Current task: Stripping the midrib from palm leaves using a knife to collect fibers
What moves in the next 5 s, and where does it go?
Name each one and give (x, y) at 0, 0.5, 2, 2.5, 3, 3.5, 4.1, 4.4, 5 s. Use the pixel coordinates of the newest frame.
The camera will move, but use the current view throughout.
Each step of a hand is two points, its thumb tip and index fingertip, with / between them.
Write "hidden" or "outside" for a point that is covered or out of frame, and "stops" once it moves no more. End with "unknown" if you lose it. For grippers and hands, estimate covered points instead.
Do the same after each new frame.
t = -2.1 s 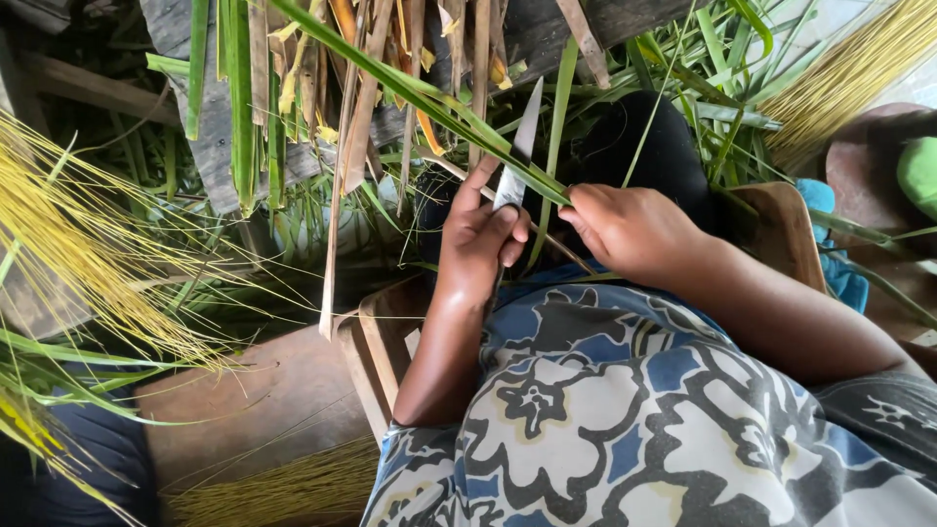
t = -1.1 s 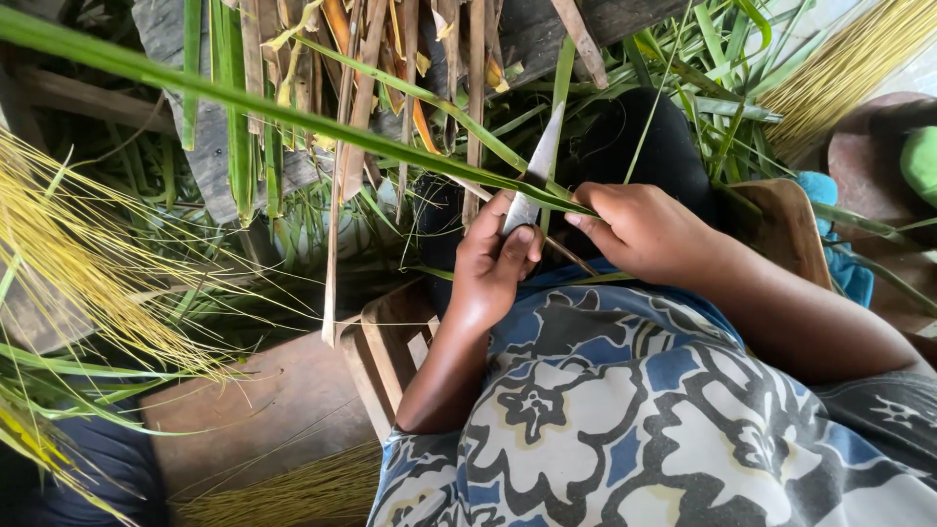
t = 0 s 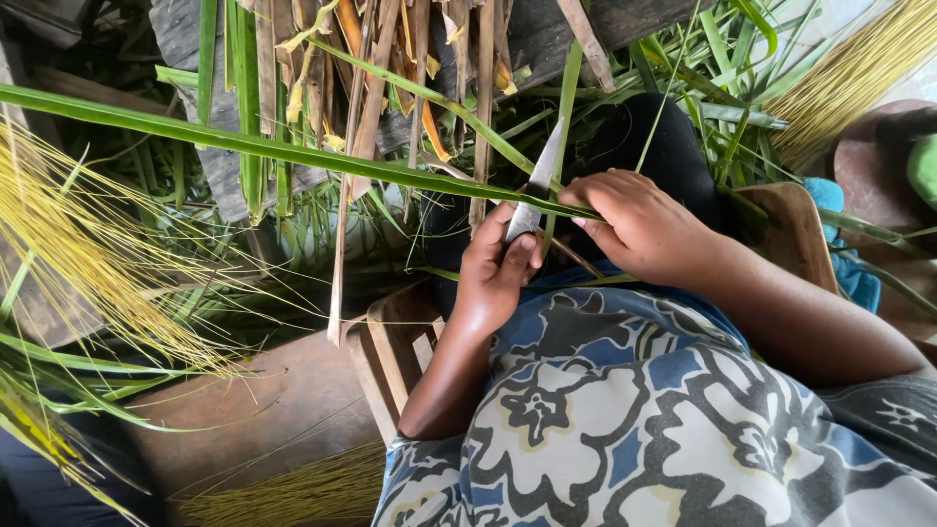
steel knife: (536, 190) (549, 197) (542, 203) (540, 207) (561, 197) (509, 175) (463, 151) (526, 183) (507, 176)
green palm leaf with thin midrib: (322, 158) (432, 119) (441, 117) (487, 116) (496, 90) (475, 93) (452, 100) (462, 84) (504, 133)
left hand: (527, 236)/(520, 190) (540, 239)/(533, 183) (538, 244)/(532, 190) (535, 234)/(533, 180) (555, 227)/(555, 172) (509, 201)/(506, 145) (467, 171)/(458, 121) (517, 212)/(520, 163) (504, 204)/(505, 153)
right hand: (572, 218)/(567, 199) (571, 230)/(566, 217) (591, 254)/(584, 241) (589, 245)/(583, 237) (592, 243)/(591, 205) (606, 222)/(598, 208) (611, 243)/(616, 238) (553, 223)/(561, 226) (593, 259)/(588, 239)

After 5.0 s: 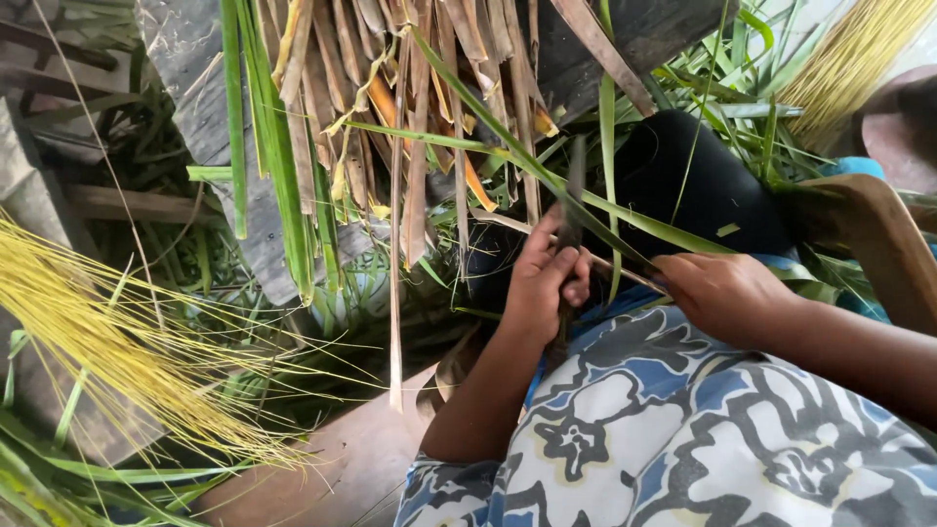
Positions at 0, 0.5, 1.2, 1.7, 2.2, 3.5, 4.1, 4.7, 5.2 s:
steel knife: (571, 222) (570, 225) (546, 216) (505, 213) (464, 217) (507, 219) (532, 223) (587, 250) (589, 254)
green palm leaf with thin midrib: (549, 179) (548, 181) (576, 220) (597, 233) (664, 156) (581, 135) (552, 144) (564, 196) (554, 233)
left hand: (575, 252)/(562, 200) (576, 251)/(563, 200) (552, 244)/(531, 196) (518, 236)/(496, 192) (478, 231)/(449, 197) (519, 239)/(491, 196) (540, 248)/(522, 200) (571, 291)/(577, 219) (568, 292)/(583, 232)
right hand: (668, 287)/(656, 268) (631, 267)/(624, 254) (636, 274)/(636, 276) (693, 281)/(684, 277) (735, 225)/(710, 218) (630, 166)/(626, 160) (613, 173)/(604, 164) (583, 239)/(592, 247) (590, 247)/(600, 250)

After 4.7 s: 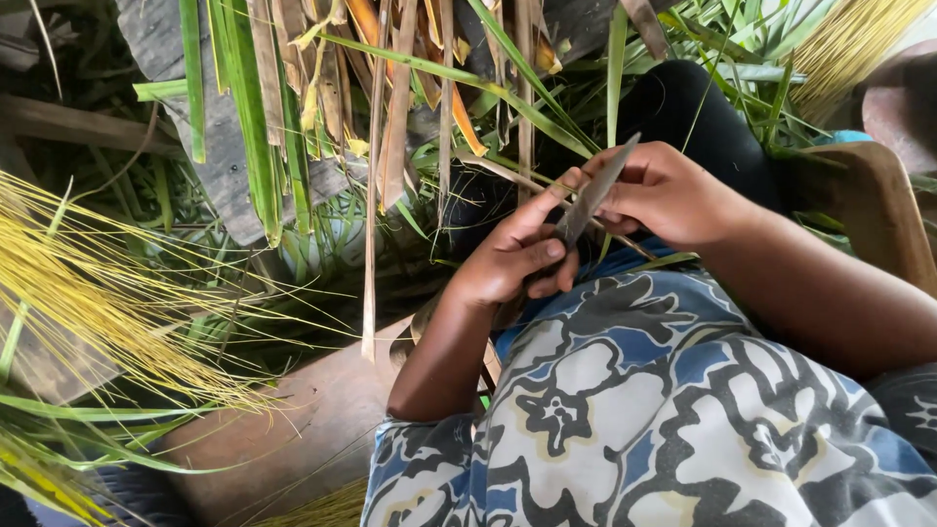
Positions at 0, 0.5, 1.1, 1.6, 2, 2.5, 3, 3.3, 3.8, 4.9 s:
steel knife: (583, 208) (584, 213) (547, 180) (510, 167) (479, 157) (490, 170) (548, 189) (574, 184) (570, 187) (528, 171)
green palm leaf with thin midrib: (564, 146) (548, 187) (572, 188) (574, 196) (598, 188) (671, 58) (591, 59) (563, 144) (560, 161) (574, 164)
left hand: (561, 251)/(575, 173) (558, 253)/(580, 188) (540, 214)/(537, 153) (511, 200)/(498, 140) (485, 184)/(468, 136) (510, 215)/(484, 145) (553, 216)/(538, 141) (570, 216)/(573, 146) (562, 221)/(569, 148) (529, 193)/(518, 125)
right hand: (580, 196)/(589, 205) (586, 206)/(596, 210) (603, 210)/(603, 208) (631, 233)/(631, 233) (688, 230)/(691, 232) (724, 119)/(713, 116) (627, 125)/(611, 132) (592, 172)/(587, 162) (577, 169)/(577, 166) (623, 199)/(630, 192)

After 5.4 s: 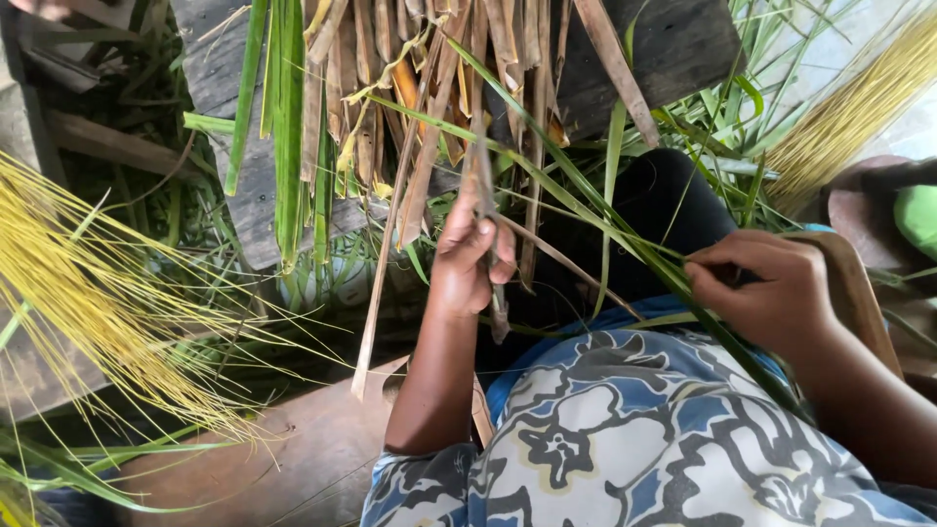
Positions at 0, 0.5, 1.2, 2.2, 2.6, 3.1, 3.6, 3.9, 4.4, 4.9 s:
steel knife: (486, 205) (561, 225) (507, 202) (588, 232) (569, 228) (525, 211) (593, 245) (601, 237) (583, 228) (543, 211)
green palm leaf with thin midrib: (608, 224) (612, 185) (578, 199) (577, 211) (582, 219) (577, 201) (563, 208) (576, 210) (573, 206) (575, 224)
left hand: (492, 228)/(474, 172) (557, 263)/(557, 190) (509, 228)/(498, 184) (571, 267)/(579, 203) (557, 253)/(561, 195) (522, 241)/(524, 183) (568, 286)/(589, 221) (581, 276)/(593, 218) (573, 263)/(576, 207) (539, 242)/(534, 187)
right hand: (690, 263)/(692, 265) (648, 220)/(653, 219) (634, 233)/(632, 229) (599, 233)/(603, 231) (608, 253)/(614, 250) (626, 235)/(629, 228) (598, 234)/(602, 234) (611, 222)/(610, 226) (607, 227)/(608, 228) (616, 263)/(625, 261)

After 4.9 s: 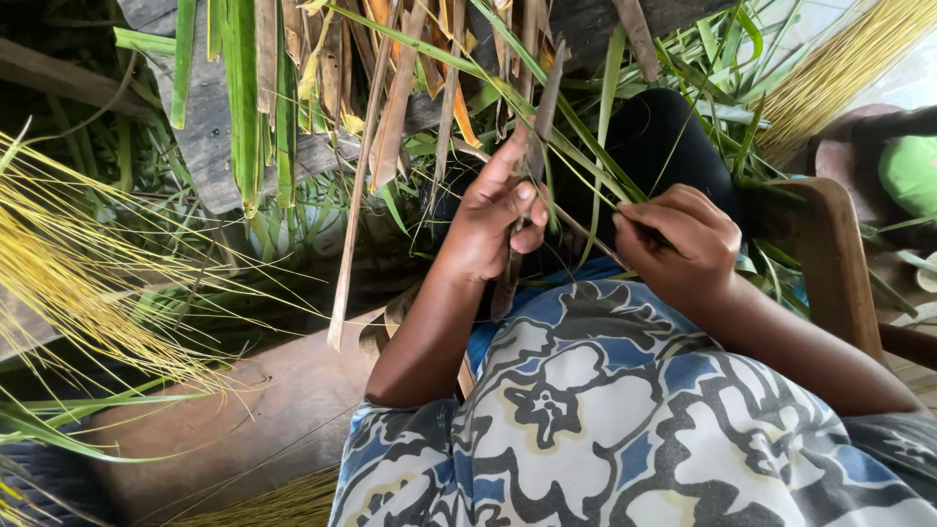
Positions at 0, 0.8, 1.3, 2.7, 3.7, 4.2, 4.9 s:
steel knife: (534, 154) (474, 136) (447, 144) (549, 164) (446, 156) (580, 186) (534, 169)
green palm leaf with thin midrib: (571, 168) (558, 156) (676, 119) (583, 173) (742, 150) (579, 151) (552, 154)
left hand: (530, 189)/(525, 127) (478, 163)/(461, 105) (455, 155)/(432, 103) (542, 200)/(544, 131) (446, 159)/(421, 108) (560, 228)/(566, 145) (527, 195)/(531, 127)
right hand: (613, 212)/(623, 210) (636, 216)/(648, 212) (703, 174)/(698, 174) (616, 217)/(621, 210) (817, 138)/(822, 145) (619, 168)/(618, 167) (600, 188)/(587, 184)

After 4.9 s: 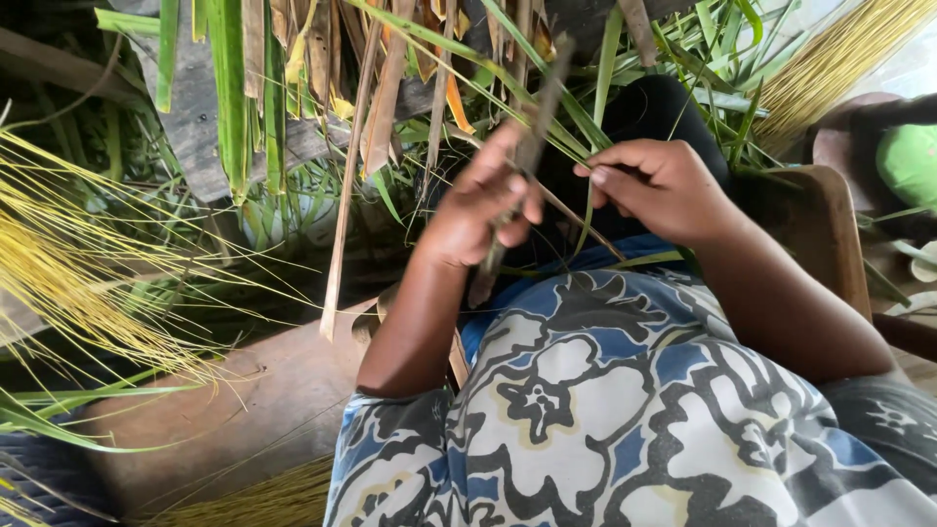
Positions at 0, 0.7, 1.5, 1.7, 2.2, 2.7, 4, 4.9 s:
steel knife: (530, 154) (562, 162) (499, 146) (574, 172) (585, 179) (587, 168) (592, 178) (487, 141)
green palm leaf with thin midrib: (549, 139) (553, 136) (561, 144) (573, 145) (565, 139) (561, 135) (574, 145) (566, 139)
left hand: (523, 181)/(527, 111) (551, 194)/(560, 129) (503, 162)/(496, 100) (553, 209)/(566, 135) (566, 217)/(583, 146) (574, 204)/(580, 141) (571, 220)/(584, 148) (490, 161)/(480, 95)
right hand: (597, 174)/(584, 170) (593, 172)/(578, 164) (631, 199)/(620, 193) (615, 178)/(611, 169) (597, 165)/(593, 162) (601, 162)/(599, 156) (611, 175)/(612, 166) (635, 189)/(630, 178)

